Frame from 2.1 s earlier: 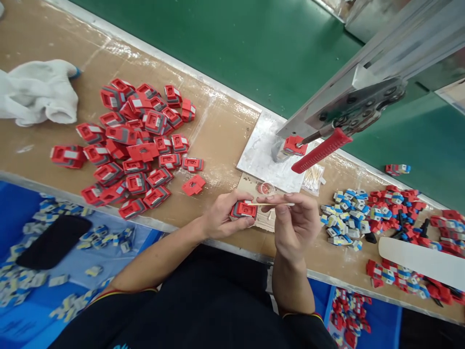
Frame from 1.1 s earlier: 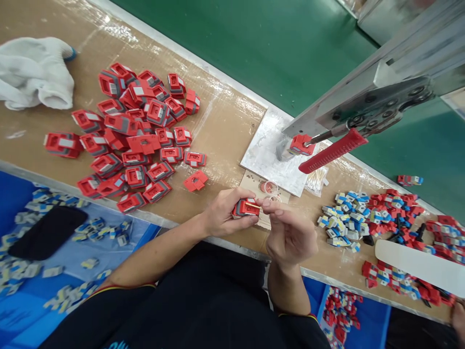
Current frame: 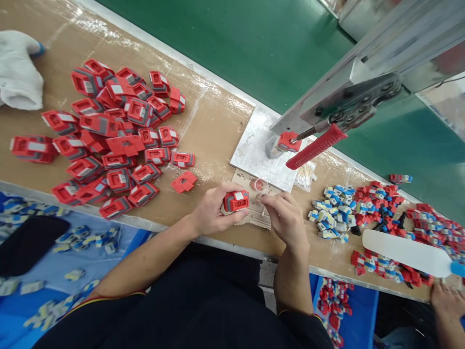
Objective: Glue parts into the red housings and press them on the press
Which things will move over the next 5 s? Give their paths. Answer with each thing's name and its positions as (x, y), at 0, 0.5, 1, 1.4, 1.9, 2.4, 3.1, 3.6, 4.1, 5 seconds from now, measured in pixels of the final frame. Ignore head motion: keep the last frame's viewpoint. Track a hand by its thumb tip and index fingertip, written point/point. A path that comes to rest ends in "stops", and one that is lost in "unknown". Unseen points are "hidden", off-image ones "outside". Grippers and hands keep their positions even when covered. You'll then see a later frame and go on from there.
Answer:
red toy housing: (236, 201) (238, 203) (238, 204) (236, 200) (238, 201) (236, 200) (240, 202) (238, 203) (233, 192) (263, 219)
cotton swab: (264, 201) (253, 211) (258, 210) (307, 211) (266, 214) (266, 200) (256, 208) (258, 208) (273, 200) (273, 200)
left hand: (249, 212)/(243, 195) (248, 215)/(246, 197) (249, 215)/(247, 198) (245, 211)/(242, 193) (247, 209)/(244, 192) (245, 206)/(242, 190) (248, 209)/(247, 193) (245, 208)/(246, 193) (242, 201)/(239, 185) (264, 231)/(264, 208)
right hand: (267, 201)/(258, 202) (262, 210)/(258, 214) (269, 210)/(262, 212) (298, 207)/(310, 204) (284, 216)/(288, 222) (268, 198)/(262, 200) (266, 209)/(267, 214) (270, 209)/(269, 215) (282, 208)/(283, 198) (323, 241)/(327, 224)

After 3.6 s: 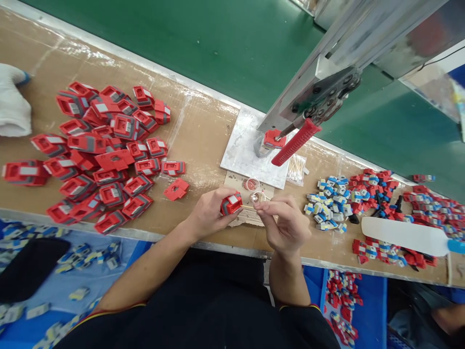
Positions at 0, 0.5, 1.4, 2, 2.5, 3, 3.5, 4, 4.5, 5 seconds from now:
red toy housing: (231, 205) (224, 194) (254, 217) (240, 214) (239, 224) (239, 238) (201, 186) (178, 168) (169, 189) (198, 178)
red toy housing with insert: (274, 140) (274, 140) (274, 140) (274, 140) (274, 140) (274, 140) (274, 140) (274, 140) (274, 140) (300, 153)
cotton swab: (251, 207) (267, 198) stops
red press lever: (295, 143) (295, 143) (295, 143) (295, 143) (295, 143) (295, 143) (295, 143) (410, 111) outside outside
white and blue toy part: hidden hidden (317, 225) (262, 224) (259, 236) (250, 249) (213, 203) (194, 182) (186, 201) (213, 189)
left hand: (239, 208)/(238, 194) (235, 202)/(229, 186) (254, 229)/(255, 206) (246, 228)/(250, 197) (243, 237)/(246, 202) (247, 251)/(254, 217) (213, 209)/(208, 179) (194, 185)/(185, 164) (184, 203)/(174, 182) (210, 191)/(199, 172)
right hand: (260, 207)/(258, 213) (275, 204)/(276, 195) (318, 232)/(319, 216) (261, 230)/(259, 221) (253, 248)/(254, 226) (235, 268)/(239, 223) (282, 216)/(284, 185) unknown

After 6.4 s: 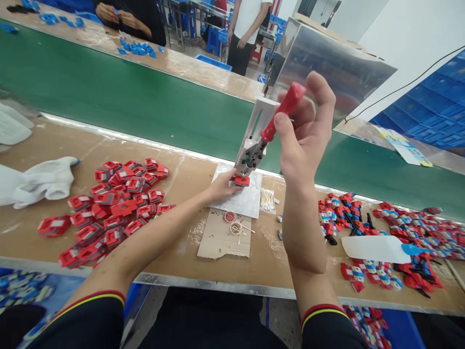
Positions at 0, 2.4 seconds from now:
red press lever: (283, 111) (239, 181)
right hand: (274, 116)/(296, 65) (227, 195)/(242, 198)

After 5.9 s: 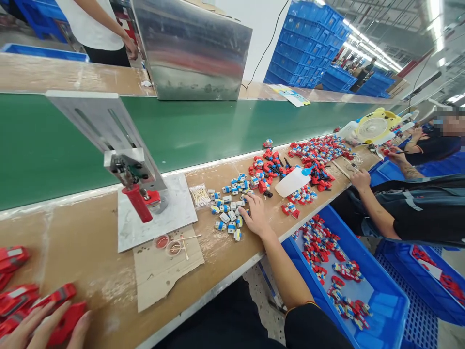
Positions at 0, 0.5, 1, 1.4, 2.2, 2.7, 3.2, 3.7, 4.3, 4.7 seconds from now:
red toy housing: (67, 323) (67, 323) (67, 323) (74, 315) (75, 297) (125, 257) (109, 267) (97, 265) (137, 269) (141, 269)
cotton swab: (189, 238) (189, 238) (189, 238) (189, 238) (189, 238) (178, 246) (180, 245) (180, 247) (173, 240) (166, 252)
right hand: (241, 205)/(243, 194) (234, 188)/(236, 179) (228, 184)/(229, 180) (228, 188)/(227, 181) (216, 222)/(210, 218) (170, 251)/(171, 255) (169, 249)/(167, 254) (170, 251)/(165, 258) (168, 238)/(167, 239) (160, 250)/(157, 249)

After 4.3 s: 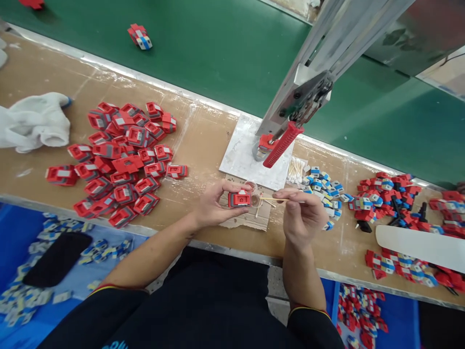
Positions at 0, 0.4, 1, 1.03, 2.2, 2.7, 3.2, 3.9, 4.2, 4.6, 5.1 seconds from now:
red toy housing: (240, 199) (242, 201) (241, 200) (241, 200) (240, 200) (234, 191) (240, 197) (239, 197) stops
cotton swab: (272, 199) (257, 201) (255, 199) (255, 199) (250, 202) (255, 202) (255, 204) (255, 201) (255, 200) (254, 200) (271, 199)
left hand: (248, 213)/(241, 195) (251, 216)/(243, 197) (250, 214)/(244, 195) (250, 214)/(244, 195) (250, 211)/(242, 198) (244, 204)/(234, 187) (247, 207)/(242, 194) (247, 206)/(242, 194) (247, 204)/(242, 194) (247, 204)/(243, 195) (245, 203)/(238, 194)
right hand: (290, 201)/(285, 199) (266, 201)/(266, 199) (262, 200)/(261, 198) (262, 200)/(261, 198) (262, 206)/(258, 207) (260, 200)/(254, 205) (263, 204)/(261, 204) (265, 201)/(261, 203) (262, 201)/(256, 202) (262, 203)/(255, 202) (277, 198)/(271, 199)

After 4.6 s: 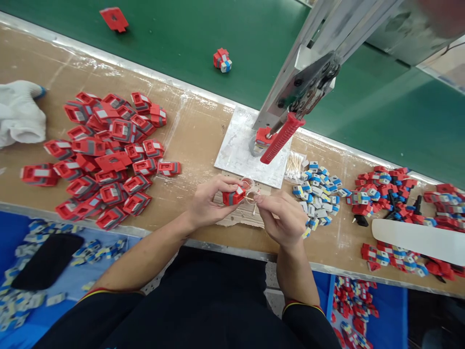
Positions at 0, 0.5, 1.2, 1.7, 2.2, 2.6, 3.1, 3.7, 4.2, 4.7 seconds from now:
red toy housing: (234, 196) (231, 195) (235, 197) (234, 196) (233, 195) (228, 187) (244, 198) (257, 217) (250, 218) (253, 209)
cotton swab: (251, 198) (268, 197) (253, 201) (250, 201) (269, 198) (269, 201) (269, 201) (269, 201) (269, 201) hidden
white and blue toy part: hidden hidden hidden hidden hidden hidden (316, 213) (287, 235) (270, 233) (264, 220)
left hand: (243, 202)/(238, 193) (242, 201)/(233, 192) (245, 203)/(237, 196) (244, 202)/(235, 196) (242, 202)/(234, 193) (236, 193)/(231, 181) (249, 209)/(248, 188) (258, 227)/(267, 205) (250, 226)/(266, 209) (247, 216)/(262, 212)
right hand: (259, 201)/(251, 201) (274, 196)/(268, 198) (264, 201)/(260, 203) (260, 200)/(256, 204) (275, 199)/(274, 198) (296, 196)/(297, 185) (320, 220)/(323, 200) (273, 240)/(291, 221) (261, 236)/(270, 224) (247, 226)/(266, 214)

